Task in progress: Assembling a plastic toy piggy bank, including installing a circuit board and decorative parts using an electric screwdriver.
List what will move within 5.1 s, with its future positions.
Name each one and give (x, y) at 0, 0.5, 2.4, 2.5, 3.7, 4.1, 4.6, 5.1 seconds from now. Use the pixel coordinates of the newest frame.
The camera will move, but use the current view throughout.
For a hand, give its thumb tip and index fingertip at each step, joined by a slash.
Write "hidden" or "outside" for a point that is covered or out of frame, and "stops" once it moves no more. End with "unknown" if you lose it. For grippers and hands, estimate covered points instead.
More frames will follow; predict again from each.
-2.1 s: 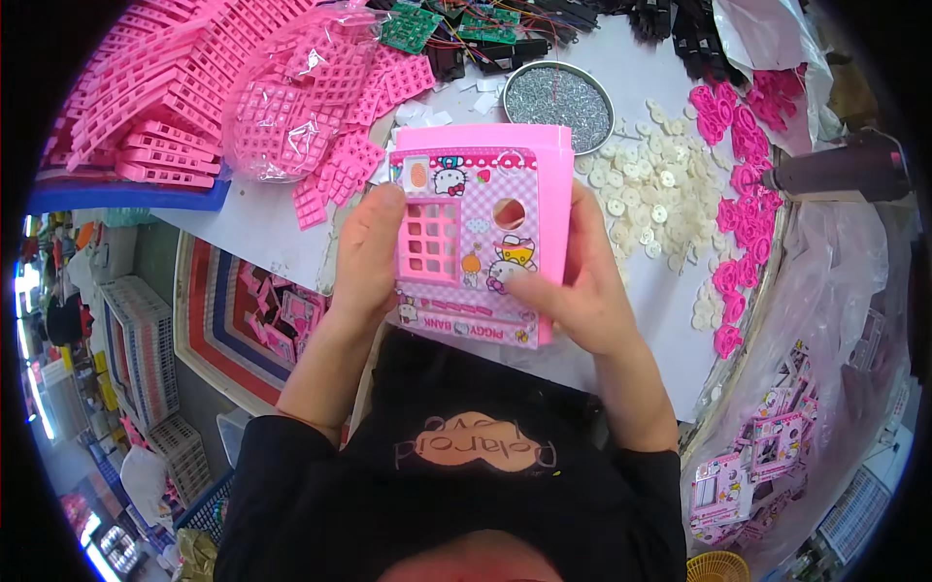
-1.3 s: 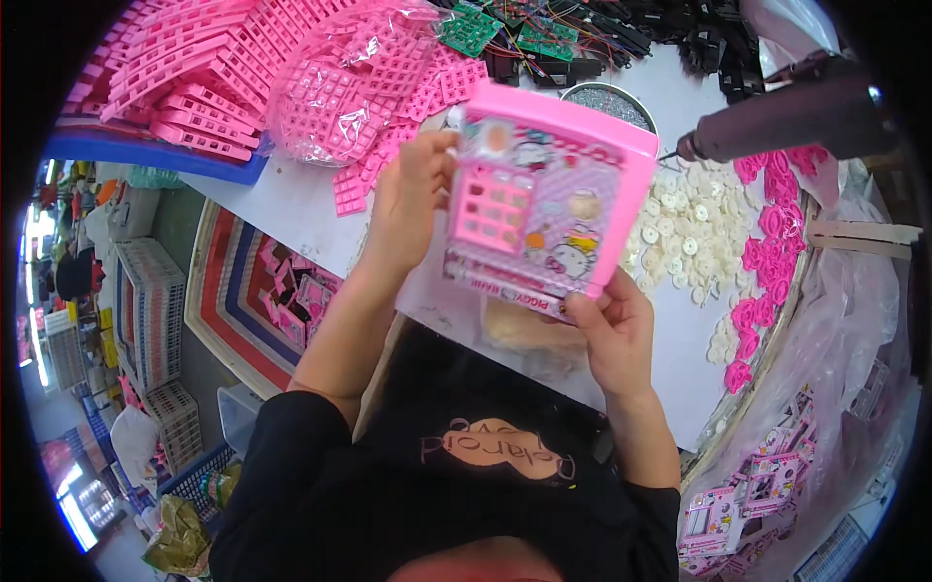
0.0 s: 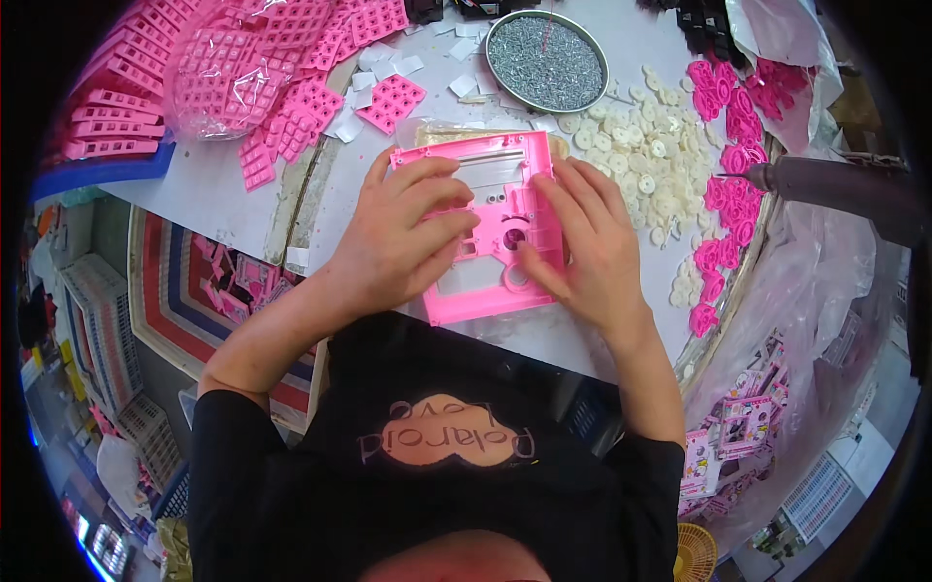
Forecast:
pink piggy bank front panel: (484, 227) (494, 218) (497, 209) stops
gray electric screwdriver: (848, 189) (848, 189) (848, 189) (848, 189) (772, 244) (717, 314) (731, 300) (703, 276)
left hand: (445, 242)/(469, 222) (461, 270)/(486, 231) (455, 242)/(451, 234) (458, 234)/(453, 228) (532, 238)/(524, 229) (510, 274)/(516, 264) (494, 298)/(514, 247) (484, 285)/(510, 245)
right hand: (528, 245)/(543, 180) (524, 233)/(547, 173) (518, 233)/(529, 232) (518, 233)/(531, 233) (736, 287)/(760, 176) (642, 360)/(668, 270) (663, 310)/(688, 239) (598, 255)/(619, 199)

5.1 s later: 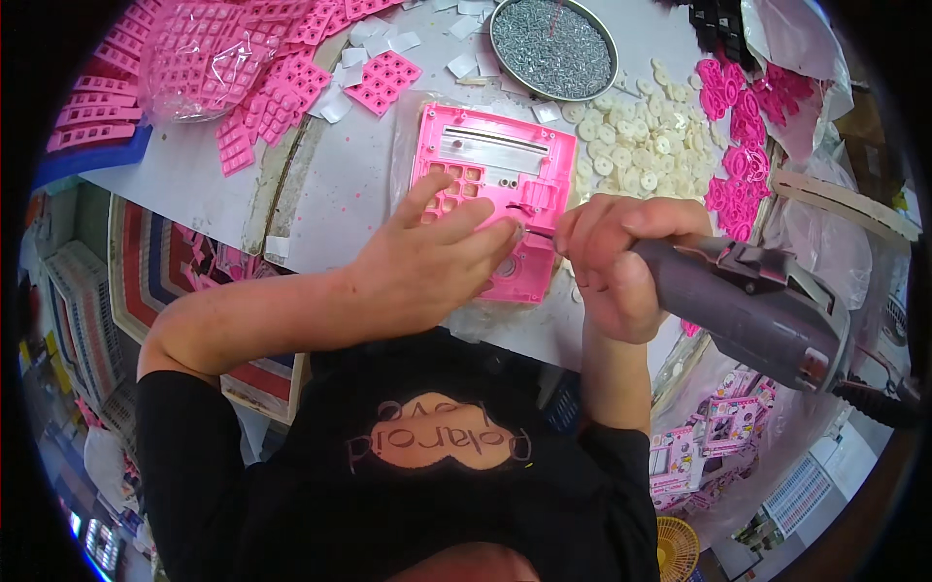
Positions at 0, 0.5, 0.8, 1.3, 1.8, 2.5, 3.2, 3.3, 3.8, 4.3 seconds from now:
gray electric screwdriver: (724, 298) (730, 289) (716, 293) (670, 296) (818, 230) (839, 206) stops
pink keypad button sheet: (382, 81) (382, 81) (382, 81) (382, 81) (378, 64) (442, 265) (443, 197) stops
left hand: (475, 279)/(505, 238) (486, 254)/(505, 239) (476, 252)/(499, 239) (469, 252)/(485, 244) (370, 90)/(369, 72) (396, 227)/(431, 234) (312, 202)/(327, 184) (313, 175)/(326, 156) outside unknown
right hand: (611, 264)/(637, 203) (619, 261)/(643, 202) (596, 260)/(620, 206) (525, 256)/(552, 227) (758, 193)/(807, 171) (462, 273)/(458, 238) (461, 244)/(460, 159) (444, 294)/(443, 188) (424, 307)/(437, 193) (511, 150)/(531, 78)

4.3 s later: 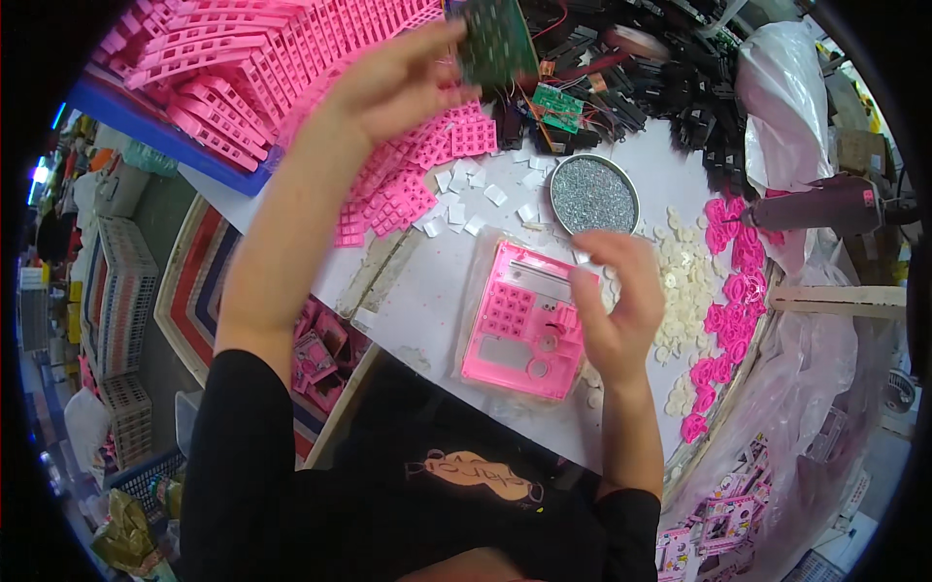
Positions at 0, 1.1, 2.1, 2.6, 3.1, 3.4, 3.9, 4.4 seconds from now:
brown and green circuit board with wires: (495, 41) (420, 256) (485, 378) (498, 402) (516, 381) (523, 318) (515, 311) (531, 302)
left hand: (458, 28)/(479, 29) (408, 270)/(442, 255) (467, 392)/(484, 380) (483, 422)/(497, 409) (489, 424)/(512, 399) (474, 424)/(497, 368) (486, 385)/(502, 332) (516, 317)/(526, 288)
right hand: (556, 284)/(574, 238) (537, 233)/(546, 192) (585, 449)/(601, 382) (521, 449)/(508, 409) (531, 388)/(519, 342) (527, 310)/(518, 282) (527, 295)/(547, 240) (516, 363)/(518, 317)

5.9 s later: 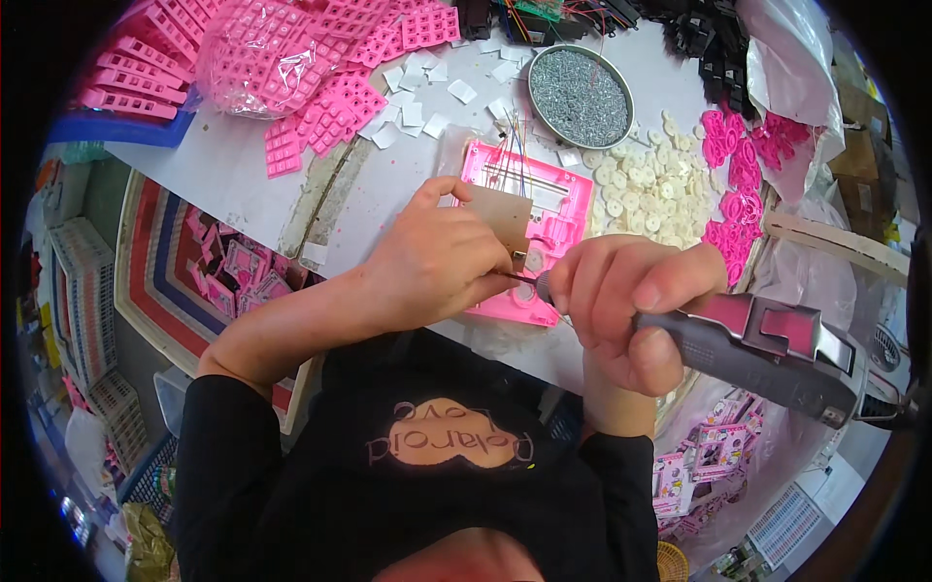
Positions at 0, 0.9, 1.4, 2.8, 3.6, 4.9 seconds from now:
gray electric screwdriver: (728, 346) (727, 275) (740, 300) (692, 316) (669, 233) (757, 118)
left hand: (503, 283)/(498, 273) (489, 253)/(489, 241) (518, 241)/(518, 233) (514, 201)/(518, 189) (434, 327)/(416, 312) (456, 289)/(447, 289)
right hand: (639, 359)/(654, 295) (637, 265)/(633, 214) (708, 333)/(698, 251) (567, 326)/(579, 274) (507, 207)/(524, 173) (491, 298)/(486, 281)

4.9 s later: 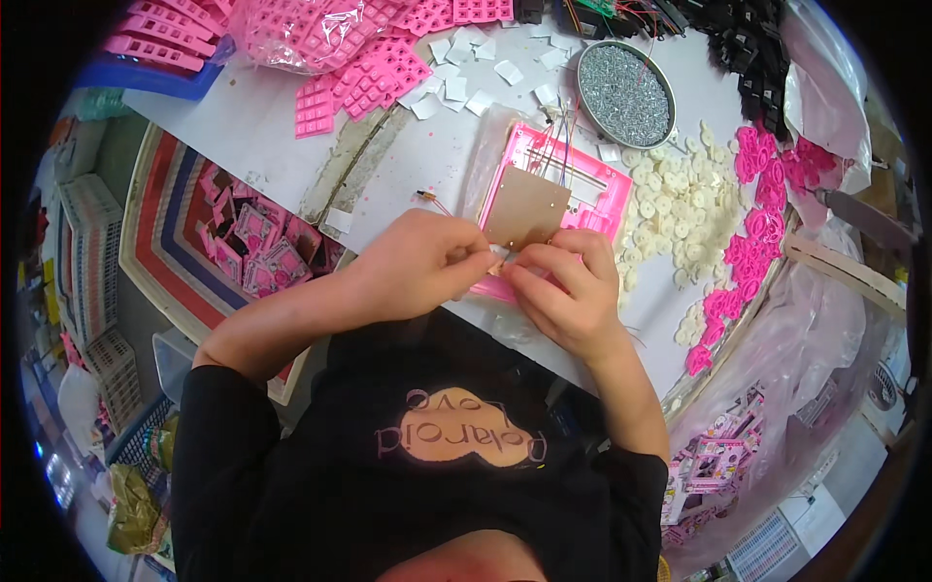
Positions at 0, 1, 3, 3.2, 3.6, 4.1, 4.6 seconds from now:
left hand: (484, 270)/(474, 270) (486, 276)/(486, 272) (497, 268)/(504, 257) (486, 259)/(491, 255) (495, 254)/(506, 239) (483, 241)/(495, 224) (473, 195)/(481, 156)
right hand: (518, 283)/(517, 266) (514, 262)/(523, 254) (516, 276)/(526, 259) (510, 285)/(516, 269) (514, 284)/(512, 262) (517, 295)/(505, 267) (508, 304)/(503, 268)

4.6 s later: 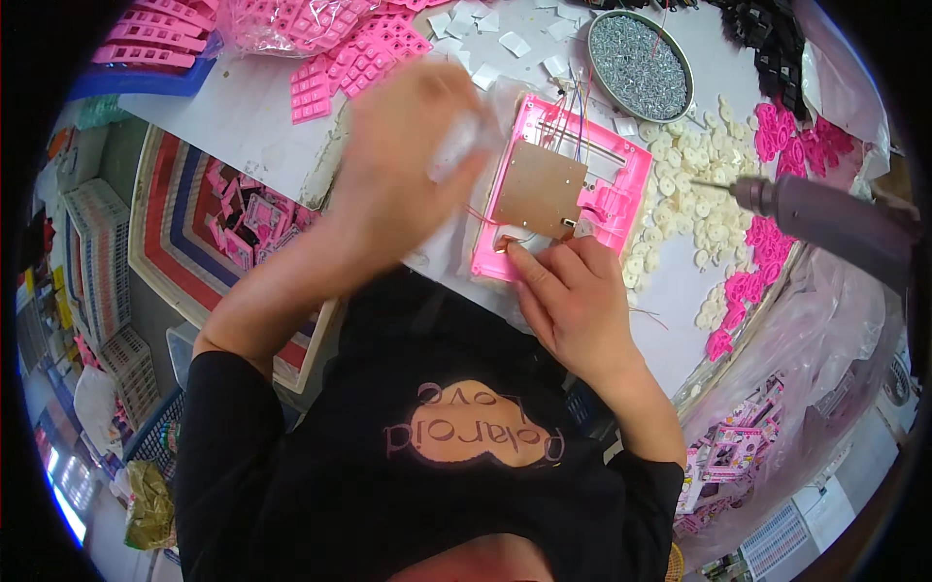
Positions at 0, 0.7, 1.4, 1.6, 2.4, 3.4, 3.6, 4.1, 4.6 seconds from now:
left hand: (482, 174)/(489, 132) (467, 187)/(493, 174) (557, 267)/(600, 191) (559, 272)/(610, 201) (564, 276)/(582, 260) (547, 199)/(548, 166) (570, 120)/(560, 93) (567, 168)/(572, 165) (570, 156)/(572, 144)
right hand: (522, 289)/(517, 250) (510, 279)/(509, 234) (597, 283)/(606, 245) (580, 286)/(583, 248) (584, 309)/(581, 294) (578, 150)/(589, 151) (565, 188)/(566, 173) (598, 104)/(572, 75) (593, 195)/(596, 192)

